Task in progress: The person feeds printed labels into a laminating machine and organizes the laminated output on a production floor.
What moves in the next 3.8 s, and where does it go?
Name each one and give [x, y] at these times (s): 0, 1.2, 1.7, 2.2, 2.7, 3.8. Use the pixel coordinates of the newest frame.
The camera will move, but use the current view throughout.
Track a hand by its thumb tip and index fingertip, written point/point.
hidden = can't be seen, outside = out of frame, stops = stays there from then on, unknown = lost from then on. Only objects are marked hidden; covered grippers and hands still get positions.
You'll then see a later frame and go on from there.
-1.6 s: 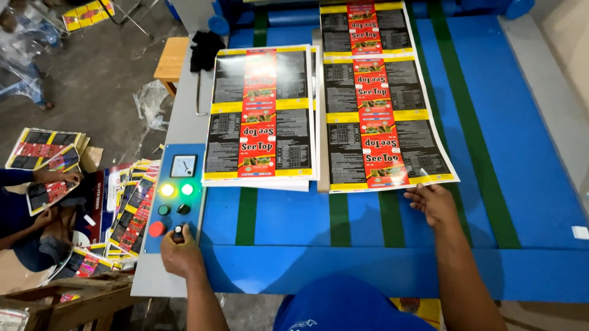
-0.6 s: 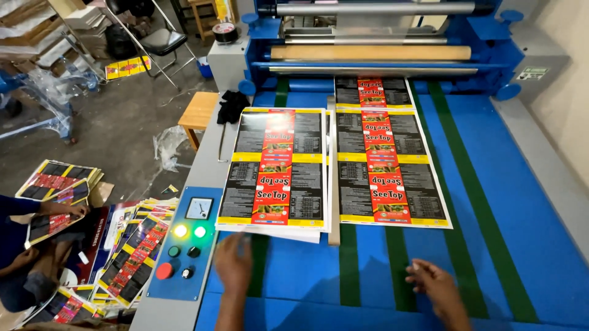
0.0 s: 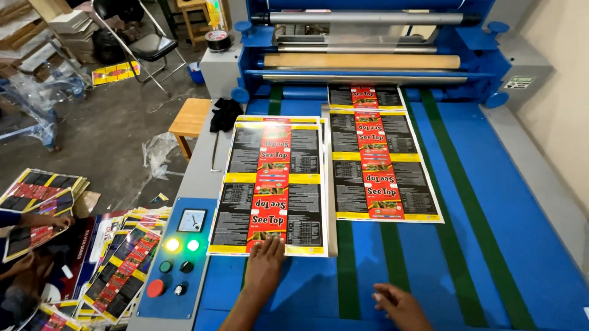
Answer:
printed SeeTop label sheet: [272, 178] [323, 208] [376, 222] [385, 231] [395, 241] [388, 222]
printed SeeTop label sheet: hidden [268, 165] [268, 165] [274, 170] [278, 175] [291, 189]
left hand: [283, 257]/[280, 239] [302, 272]/[300, 261] [272, 245]/[266, 227] [286, 254]/[273, 227] [273, 237]/[272, 229] [278, 255]/[276, 248]
right hand: [378, 296]/[376, 286] [386, 282]/[382, 282] [444, 309]/[441, 305] unknown

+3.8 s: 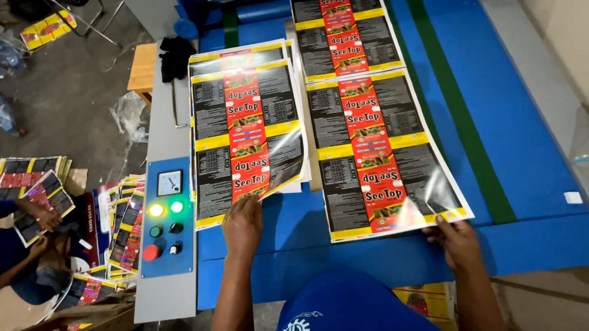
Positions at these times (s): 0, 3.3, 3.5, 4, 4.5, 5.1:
printed SeeTop label sheet: [371, 147] outside outside outside hidden hidden
printed SeeTop label sheet: [247, 135] [326, 42] stops
printed SeeTop label sheet: [239, 57] hidden hidden hidden [374, 164] [377, 164]
printed SeeTop label sheet: hidden [248, 115] [248, 115] [243, 111] [241, 125] [242, 135]
left hand: [258, 202]/[255, 196] [192, 247]/[186, 249] [205, 238]/[199, 238] [272, 185]/[253, 165] [257, 198]/[254, 188] [253, 204]/[251, 199]

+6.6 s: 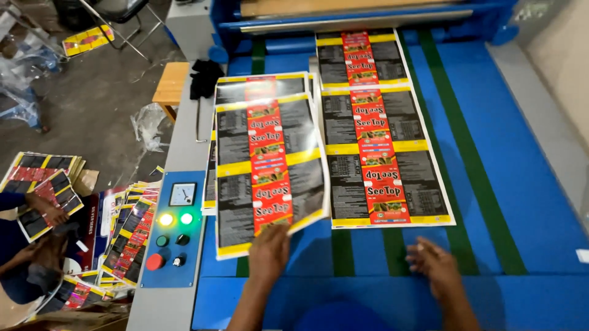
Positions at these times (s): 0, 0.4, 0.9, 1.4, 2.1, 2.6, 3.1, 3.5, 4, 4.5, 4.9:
printed SeeTop label sheet: [269, 163] [292, 179] [324, 185] [379, 187] [392, 200] [394, 199] [387, 197] [383, 183] [379, 159] [348, 119] [348, 119]
printed SeeTop label sheet: [260, 87] [260, 87] [260, 87] [260, 87] [259, 143] [263, 159] [264, 160] [266, 162] [265, 162] [285, 175] [297, 190]
left hand: [287, 236]/[286, 226] [336, 258]/[335, 248] [291, 219]/[286, 207] [288, 228]/[267, 199] [259, 204]/[259, 200] [266, 224]/[265, 222] [266, 228]/[264, 223] [267, 227]/[265, 222] [265, 228]/[265, 222] [312, 246]/[313, 236] [290, 255]/[284, 245]
right hand: [422, 245]/[419, 239] [359, 248]/[355, 245] [408, 248]/[404, 245] [461, 266]/[459, 258] [470, 288]/[466, 280] [468, 290]/[464, 284] [458, 284]/[453, 280] [448, 260]/[444, 259] [437, 226]/[431, 225] [362, 254]/[357, 242] [377, 246]/[373, 245]

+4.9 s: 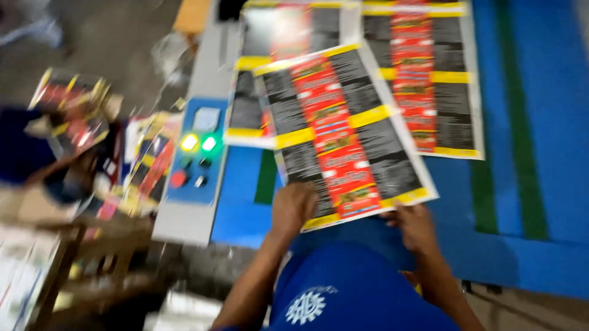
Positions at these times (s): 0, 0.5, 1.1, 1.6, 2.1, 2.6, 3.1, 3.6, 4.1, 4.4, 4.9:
printed SeeTop label sheet: [332, 129] [391, 147] [419, 153] [429, 152] [445, 143] [447, 115] [495, 9] stops
printed SeeTop label sheet: [285, 41] [285, 41] [285, 41] [285, 41] [295, 70] [296, 72] [321, 101] [351, 134] [409, 143] [432, 154] [436, 157]
printed SeeTop label sheet: hidden hidden hidden hidden hidden hidden [295, 57] [295, 57] [295, 57] [294, 69] [309, 91]
left hand: [311, 196]/[308, 185] [209, 173]/[192, 178] [204, 169]/[194, 173] [311, 142]/[296, 117] [285, 150]/[285, 145] [287, 151]/[286, 143] [319, 185]/[321, 178] [339, 190]/[338, 177] [309, 149]/[291, 119] [293, 149]/[288, 132] [304, 157]/[302, 154]
right hand: [398, 202]/[394, 200] [472, 225]/[469, 225] [481, 248]/[479, 245] [482, 250]/[480, 245] [465, 242]/[462, 238] [455, 197]/[452, 197] [411, 207]/[408, 198] [404, 206]/[403, 203] [464, 233]/[462, 227] [481, 250]/[481, 243] [478, 254]/[478, 248]

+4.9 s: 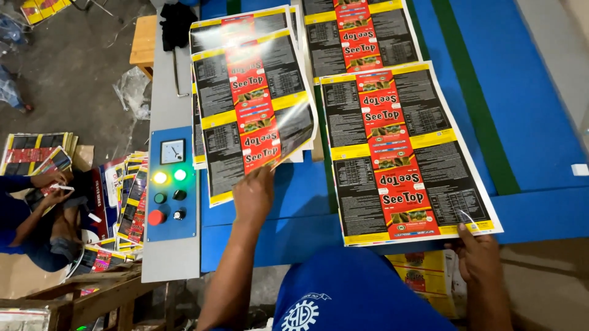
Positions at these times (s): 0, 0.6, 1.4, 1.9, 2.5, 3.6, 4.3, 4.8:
printed SeeTop label sheet: [390, 146] [386, 126] [369, 74] stops
printed SeeTop label sheet: [255, 110] [259, 112] [277, 128] [309, 137] [383, 130] [388, 133] [384, 105] outside
printed SeeTop label sheet: [237, 29] [237, 29] [237, 29] [237, 29] [243, 77] [262, 102] [259, 117] [281, 133]
left hand: [271, 172]/[269, 170] [271, 174]/[268, 171] [320, 198]/[320, 187] [302, 176]/[297, 161] [284, 164]/[264, 136] [282, 173]/[279, 171] [279, 178]/[278, 171] [331, 206]/[333, 191]
right hand: [461, 225]/[460, 219] [446, 196]/[443, 196] [369, 198]/[363, 190] [396, 192]/[392, 191] [464, 215]/[460, 209] [463, 222]/[460, 216] [444, 176]/[440, 172] [366, 203]/[361, 196]

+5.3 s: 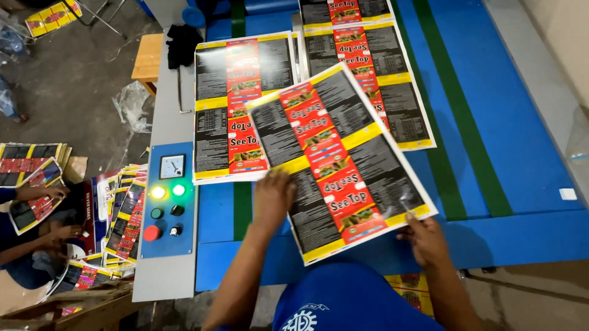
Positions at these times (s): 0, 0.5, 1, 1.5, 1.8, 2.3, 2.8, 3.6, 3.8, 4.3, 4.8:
printed SeeTop label sheet: [327, 154] [385, 149] [387, 154] [391, 153] [382, 141] [350, 46] stops
printed SeeTop label sheet: [244, 99] [247, 101] [247, 107] [259, 124] [259, 125] [257, 127] [285, 148] [373, 149] [382, 157] stops
printed SeeTop label sheet: hidden hidden hidden [250, 49] [250, 49] [250, 49] [250, 49] [250, 49] [240, 91] [253, 86] [264, 93]
left hand: [292, 187]/[287, 173] [280, 185]/[259, 158] [256, 166]/[255, 163] [271, 189]/[268, 193] [272, 187]/[269, 190] [272, 192]/[272, 184] [330, 224]/[329, 211] [275, 177]/[256, 156] [271, 181]/[258, 162] [256, 168]/[255, 166] [266, 189]/[262, 185]
right hand: [408, 215]/[404, 214] [459, 236]/[455, 229] [466, 245]/[463, 240] [459, 244]/[455, 239] [444, 219]/[439, 218] [437, 211]/[440, 203] [350, 212]/[344, 208] [450, 229]/[446, 224] [459, 238]/[454, 232] [459, 243]/[455, 237] [450, 240]/[446, 235]

